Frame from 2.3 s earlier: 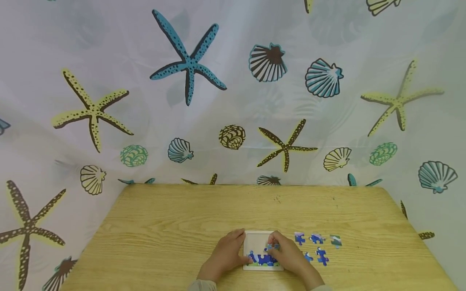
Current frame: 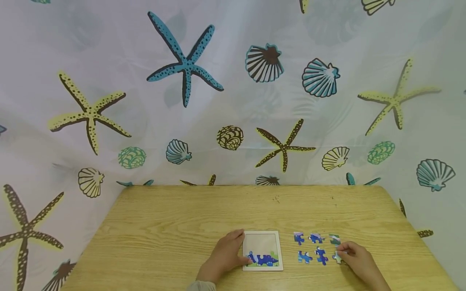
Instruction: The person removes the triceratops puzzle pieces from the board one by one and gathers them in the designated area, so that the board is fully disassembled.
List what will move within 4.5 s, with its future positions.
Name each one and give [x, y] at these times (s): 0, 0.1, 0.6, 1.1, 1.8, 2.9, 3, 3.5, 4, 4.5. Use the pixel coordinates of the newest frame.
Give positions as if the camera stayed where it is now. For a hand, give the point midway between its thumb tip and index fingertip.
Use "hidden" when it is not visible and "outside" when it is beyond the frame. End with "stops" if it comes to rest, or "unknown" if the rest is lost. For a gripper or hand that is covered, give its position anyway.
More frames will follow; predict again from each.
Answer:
blue and green corner puzzle piece: [252, 259] [252, 259] [252, 259] [252, 259] [252, 259] [252, 258] [252, 258] [252, 259] [251, 258] [258, 250]
right hand: [314, 241] [314, 241] [315, 241] [302, 233] [256, 233] [240, 247] [239, 247] [238, 247] [239, 245] [246, 232]

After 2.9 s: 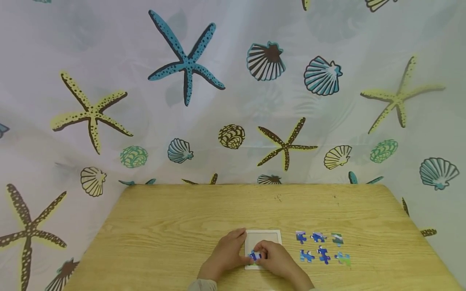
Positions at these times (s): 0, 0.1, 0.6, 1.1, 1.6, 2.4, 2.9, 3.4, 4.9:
blue and green corner puzzle piece: [253, 257] [254, 257] [253, 258] [253, 257] [260, 248] [308, 274] stops
right hand: [241, 245] [241, 246] [240, 246] [240, 244] [248, 231] [288, 254] [290, 257] [291, 258] [246, 246]

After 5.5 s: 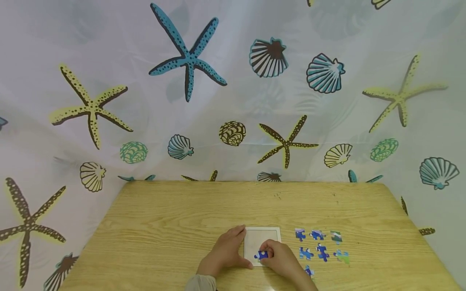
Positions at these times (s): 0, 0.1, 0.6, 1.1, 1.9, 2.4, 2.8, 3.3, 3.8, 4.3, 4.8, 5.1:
dark blue edge puzzle piece: [262, 255] [262, 255] [262, 255] [264, 255] [264, 253] [287, 251] [314, 256] [328, 272] [327, 274] stops
right hand: [245, 245] [245, 245] [245, 245] [246, 245] [247, 240] [267, 237] [292, 242] [305, 255] [305, 257] [298, 250] [265, 243] [257, 243]

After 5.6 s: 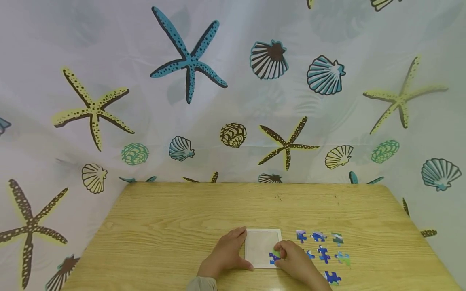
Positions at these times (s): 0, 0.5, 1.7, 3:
green and dark blue corner puzzle piece: [275, 257] [275, 257] [295, 254] hidden
right hand: [257, 246] [258, 245] [278, 238] unknown

